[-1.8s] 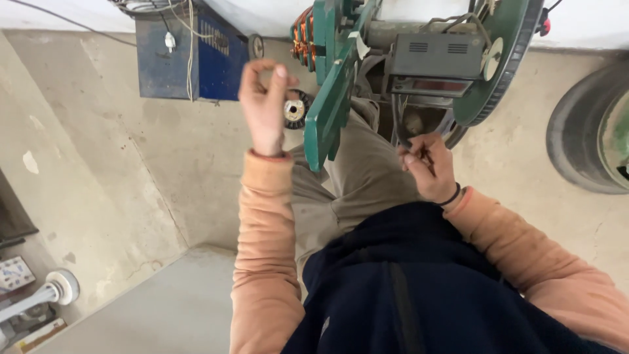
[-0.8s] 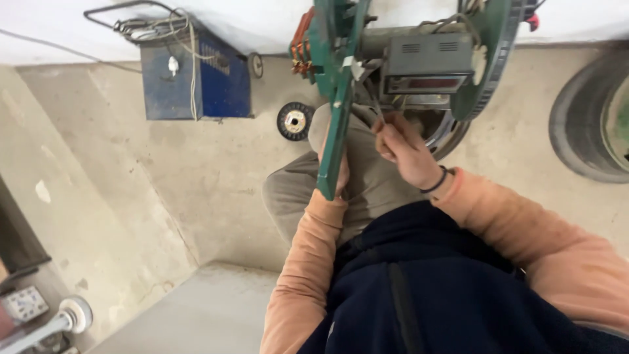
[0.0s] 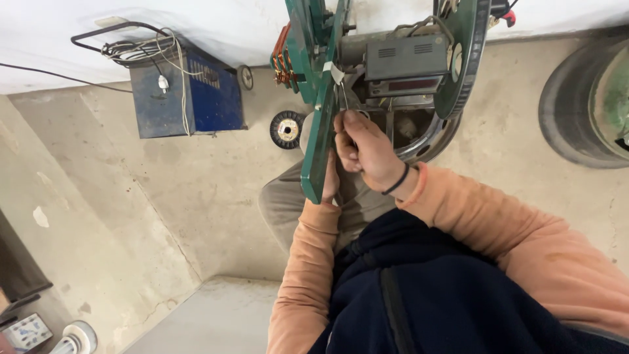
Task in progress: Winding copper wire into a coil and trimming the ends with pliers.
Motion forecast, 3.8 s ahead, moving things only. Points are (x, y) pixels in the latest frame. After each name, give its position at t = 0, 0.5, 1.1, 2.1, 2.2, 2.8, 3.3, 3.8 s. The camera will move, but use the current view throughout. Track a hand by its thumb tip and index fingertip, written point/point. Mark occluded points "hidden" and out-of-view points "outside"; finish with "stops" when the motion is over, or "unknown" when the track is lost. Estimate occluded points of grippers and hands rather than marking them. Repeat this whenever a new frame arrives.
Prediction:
copper wire coil bundle: (281, 56) (281, 56) (281, 56) (281, 56) (281, 56) (281, 56) (281, 56) (289, 32)
L-shaped metal socket wrench: (347, 110) (346, 112) (349, 98) (348, 114) (349, 112) (360, 134) (359, 148) (366, 147)
green slotted machine arm with white tape: (323, 128) (325, 137) (318, 111) (325, 131) (328, 134) (331, 124) (359, 2) (359, 2)
green winding rail with stepped coil former: (304, 54) (304, 54) (304, 54) (304, 54) (304, 54) (304, 54) (304, 54) (313, 45)
left hand: (326, 144)/(340, 128) (323, 111)/(332, 103) (322, 113)/(332, 109) (321, 115)/(333, 99) (321, 115)/(334, 98) (320, 107)/(329, 95) (282, 86)/(247, 53) (296, 38)/(284, 11)
right hand: (351, 116)/(339, 132) (342, 122)/(342, 130) (356, 110)/(348, 127) (355, 112)/(345, 137) (356, 112)/(347, 137) (356, 148)/(368, 149) (356, 164)/(368, 160) (358, 158)/(367, 157)

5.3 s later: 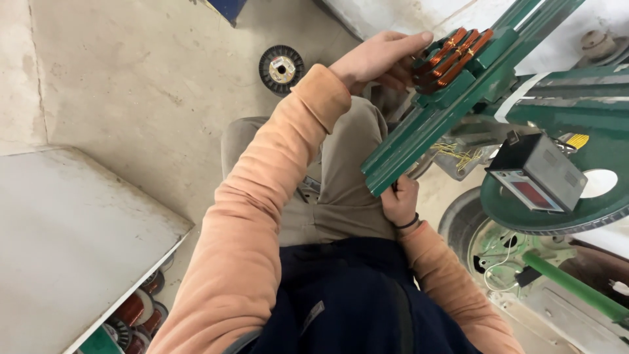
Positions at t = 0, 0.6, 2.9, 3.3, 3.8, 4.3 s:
copper wire coil bundle: (452, 57) (452, 49) (453, 42) (444, 48) (448, 39) (442, 40)
L-shaped metal socket wrench: (395, 186) (390, 174) (378, 227) stops
left hand: (424, 38)/(425, 53) (436, 59)/(432, 49) (425, 70)/(435, 23) (417, 74)/(435, 25) (421, 65)/(437, 7) (415, 49)/(423, 13)
right hand: (382, 178)/(379, 178) (379, 175)/(380, 176) (546, 7)/outside (477, 54)/(455, 35) (477, 45)/(463, 28) (471, 37)/(465, 27)

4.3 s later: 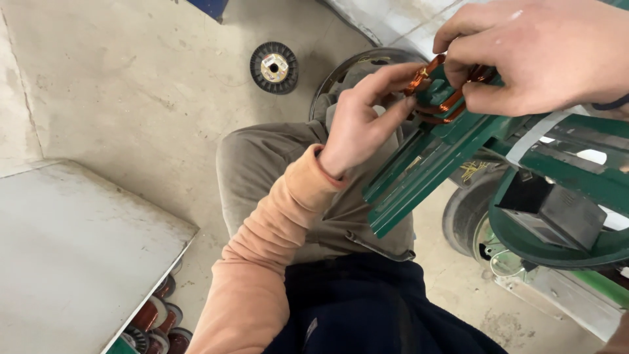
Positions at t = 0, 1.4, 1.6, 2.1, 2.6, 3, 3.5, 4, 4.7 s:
copper wire coil bundle: (442, 90) (434, 81) (432, 79) (433, 80) (421, 80) (418, 83) (418, 82) (420, 83) (424, 85)
left hand: (413, 104)/(421, 67) (407, 98)/(412, 63) (406, 98)/(410, 65) (409, 100)/(410, 70) (412, 118)/(401, 61) (413, 121)/(403, 77) (419, 123)/(411, 80) (419, 118)/(408, 83) (419, 118)/(410, 82)
right hand: (475, 92)/(468, 79) (481, 98)/(461, 82) (482, 96)/(469, 80) (481, 76)/(468, 69) (458, 60)/(444, 49) (473, 73)/(462, 59) (466, 77)/(455, 63) (475, 75)/(464, 60) (466, 92)/(446, 57)

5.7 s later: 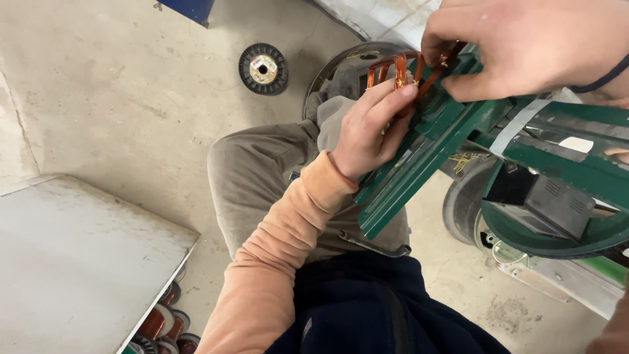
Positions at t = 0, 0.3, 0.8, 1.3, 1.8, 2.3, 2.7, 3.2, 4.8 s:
copper wire coil bundle: (411, 77) (411, 77) (412, 77) (412, 78) (412, 71) (407, 72) (401, 78) (404, 80) (297, 163)
left hand: (408, 112)/(409, 86) (409, 115)/(410, 89) (408, 115)/(401, 83) (406, 117)/(398, 76) (409, 111)/(398, 69) (403, 110)/(395, 76) (397, 115)/(376, 80) (395, 120)/(382, 76) (299, 202)/(254, 141)
right hand: (449, 88)/(435, 57) (449, 88)/(440, 64) (450, 90)/(431, 65) (454, 87)/(445, 71) (444, 79)/(430, 63) (441, 75)/(424, 54) (449, 69)/(435, 57) (453, 59)/(432, 60) outside

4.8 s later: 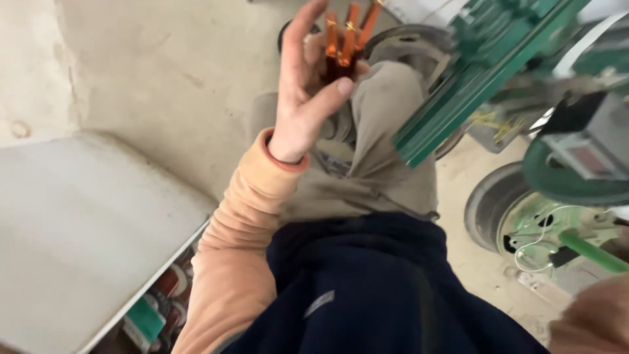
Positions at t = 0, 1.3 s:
copper wire coil bundle: (347, 41) (336, 179)
left hand: (343, 85)/(311, 14) (285, 159)/(298, 139)
right hand: (518, 313)/(527, 294) (340, 219)/(338, 214)

